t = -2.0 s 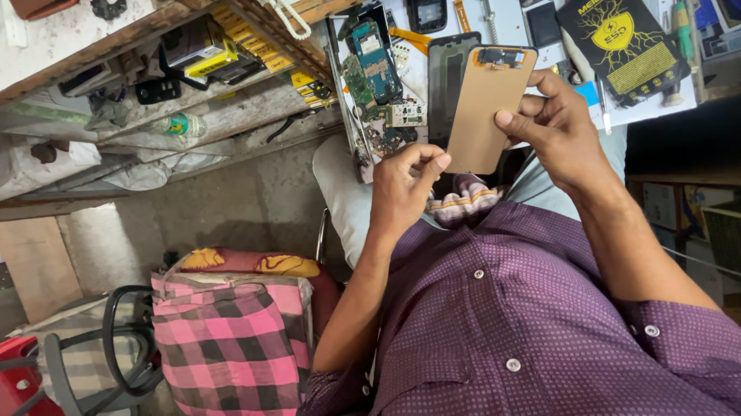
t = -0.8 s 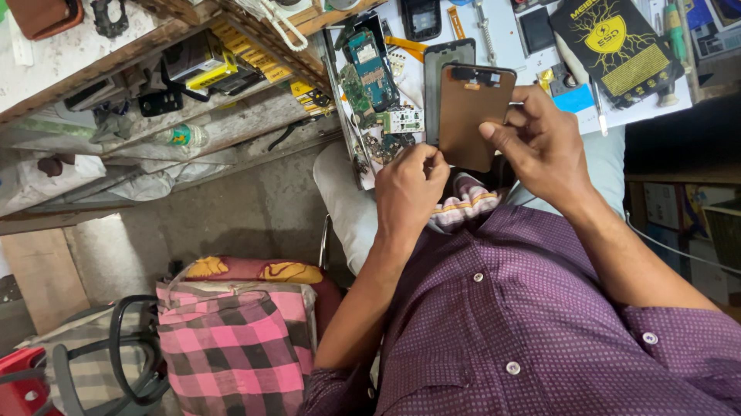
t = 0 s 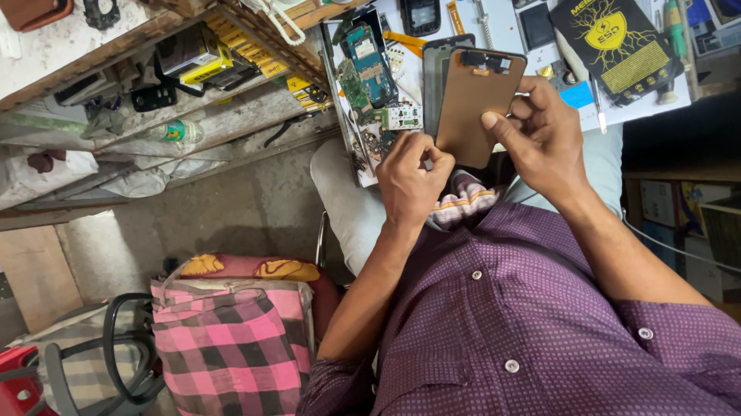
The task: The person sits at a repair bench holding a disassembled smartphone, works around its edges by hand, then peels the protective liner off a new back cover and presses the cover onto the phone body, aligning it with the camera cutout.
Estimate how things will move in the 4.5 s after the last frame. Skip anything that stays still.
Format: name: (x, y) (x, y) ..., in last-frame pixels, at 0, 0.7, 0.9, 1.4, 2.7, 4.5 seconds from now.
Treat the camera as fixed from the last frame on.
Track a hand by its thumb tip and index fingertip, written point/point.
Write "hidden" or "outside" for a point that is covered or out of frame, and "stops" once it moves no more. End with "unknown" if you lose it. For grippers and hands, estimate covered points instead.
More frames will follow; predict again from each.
tan-backed phone display panel: (478, 109) (495, 94) (496, 92) (489, 101) (461, 144) (424, 170)
left hand: (434, 149)/(428, 151) (379, 155)/(385, 164) (361, 149)/(370, 159) (354, 127)/(331, 115) (451, 106)/(453, 114) (415, 150)/(415, 135)
right hand: (490, 117)/(499, 88) (508, 101)/(519, 75) (509, 98)/(518, 72) (505, 103)/(509, 78) (480, 128)/(470, 120) outside

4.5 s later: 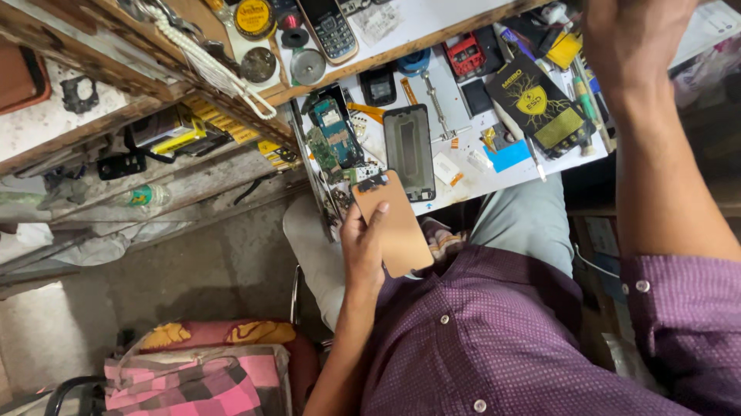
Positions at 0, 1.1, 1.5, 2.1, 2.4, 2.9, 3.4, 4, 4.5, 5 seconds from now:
tan-backed phone display panel: (393, 223) (394, 222) (401, 222) (408, 217) (418, 216) (417, 221) (419, 221) (438, 211) (444, 214) (444, 216)
black screen protector with yellow ESD print: (537, 105) (549, 103) (538, 125) (479, 188) (492, 158) (464, 165) (510, 150) (510, 143) (502, 142) (499, 144)
left hand: (383, 206)/(382, 192) (386, 204)/(384, 190) (392, 207)/(390, 193) (401, 205)/(398, 189) (409, 205)/(405, 189) (418, 207)/(409, 188) (415, 207)/(410, 186) (424, 209)/(407, 183) (430, 211)/(414, 183) (431, 212)/(416, 184)
right hand: outside/(607, 9) (566, 109)/(587, 98) (559, 129)/(554, 112) (492, 200)/(492, 165) (487, 175)/(488, 160) (507, 165)/(524, 132) (512, 144)/(504, 117) (457, 181)/(457, 177) (458, 182)/(457, 179) (457, 183)/(458, 186)

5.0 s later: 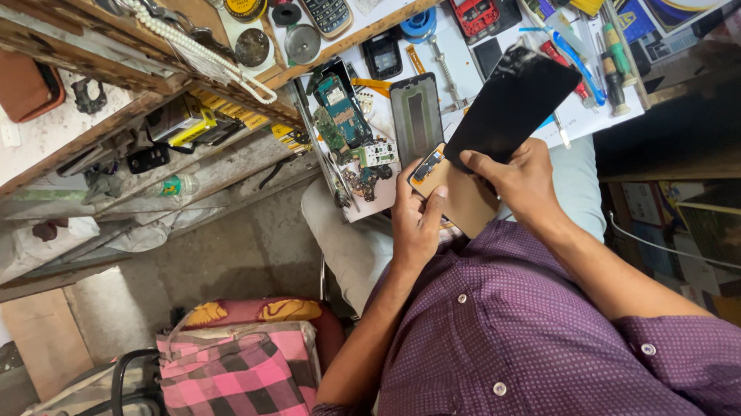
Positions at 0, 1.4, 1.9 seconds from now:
right hand: (468, 156)/(469, 159) (466, 162)/(471, 140) (471, 164)/(474, 138)

